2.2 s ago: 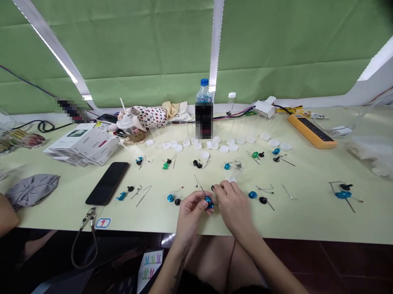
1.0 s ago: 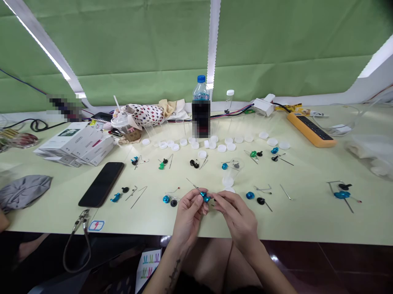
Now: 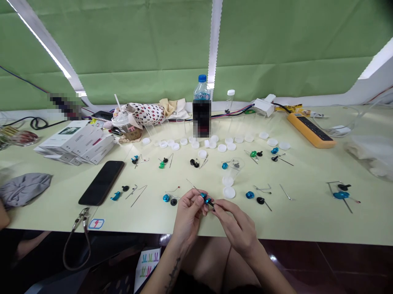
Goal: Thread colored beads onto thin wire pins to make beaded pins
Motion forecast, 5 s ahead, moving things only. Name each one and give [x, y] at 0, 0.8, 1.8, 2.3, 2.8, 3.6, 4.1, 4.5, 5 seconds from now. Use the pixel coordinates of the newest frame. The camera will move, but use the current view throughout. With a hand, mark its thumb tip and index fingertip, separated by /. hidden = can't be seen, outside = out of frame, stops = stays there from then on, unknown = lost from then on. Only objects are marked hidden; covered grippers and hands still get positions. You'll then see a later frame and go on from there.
right hand: [220, 215]/[211, 207] [219, 214]/[212, 207] [217, 211]/[213, 204] [217, 211]/[213, 202] [219, 213]/[212, 204] [218, 211]/[216, 201] [220, 210]/[215, 203] [216, 209]/[213, 196] [220, 208]/[213, 195]

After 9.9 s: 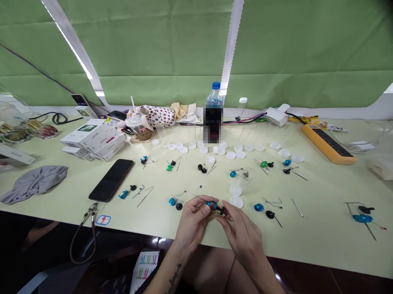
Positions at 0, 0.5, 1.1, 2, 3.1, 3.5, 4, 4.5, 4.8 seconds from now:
right hand: [222, 217]/[222, 205] [222, 219]/[223, 204] [228, 223]/[223, 208] [233, 236]/[226, 210] [233, 245]/[223, 209] [235, 246]/[223, 213] [234, 247]/[225, 210] [230, 249]/[222, 210] [234, 247]/[225, 209]

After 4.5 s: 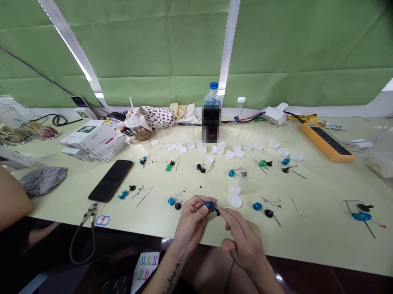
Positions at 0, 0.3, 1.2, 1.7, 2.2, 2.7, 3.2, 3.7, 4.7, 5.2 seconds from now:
left hand: [211, 207]/[209, 202] [211, 207]/[209, 202] [210, 206]/[209, 200] [210, 206]/[208, 202] [210, 206]/[208, 201] [211, 207]/[209, 204] [211, 208]/[209, 205] [211, 209]/[209, 206] [213, 211]/[210, 207] [214, 212]/[213, 209]
right hand: [227, 248]/[220, 209] [231, 245]/[223, 208] [229, 242]/[220, 209] [227, 236]/[220, 212] [223, 229]/[222, 209] [218, 219]/[220, 210] [222, 234]/[221, 214] [219, 227]/[221, 219] [217, 225]/[222, 212] [218, 221]/[219, 214]

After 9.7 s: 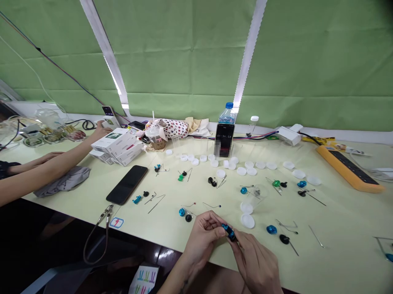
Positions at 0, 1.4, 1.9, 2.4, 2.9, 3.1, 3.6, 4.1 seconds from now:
blue bead on thin wire pin: [228, 230] [233, 235] [235, 240] [268, 225] [287, 198] [268, 190] [248, 199] [248, 199]
black bead: [233, 237] [228, 232] [229, 238] [259, 220] [278, 195] [262, 188] hidden hidden
left hand: [228, 230]/[223, 225] [238, 242]/[231, 228] [242, 253]/[235, 235] [241, 246]/[237, 230] [267, 214]/[256, 177] [263, 207]/[263, 186] [252, 204]/[251, 185] [251, 204]/[256, 192]
right hand: [232, 239]/[233, 232] [253, 248]/[244, 241] [260, 246]/[255, 249] [304, 243]/[297, 248] [325, 205]/[312, 208] [298, 189]/[283, 189] [264, 186]/[257, 186] [264, 187]/[260, 189]

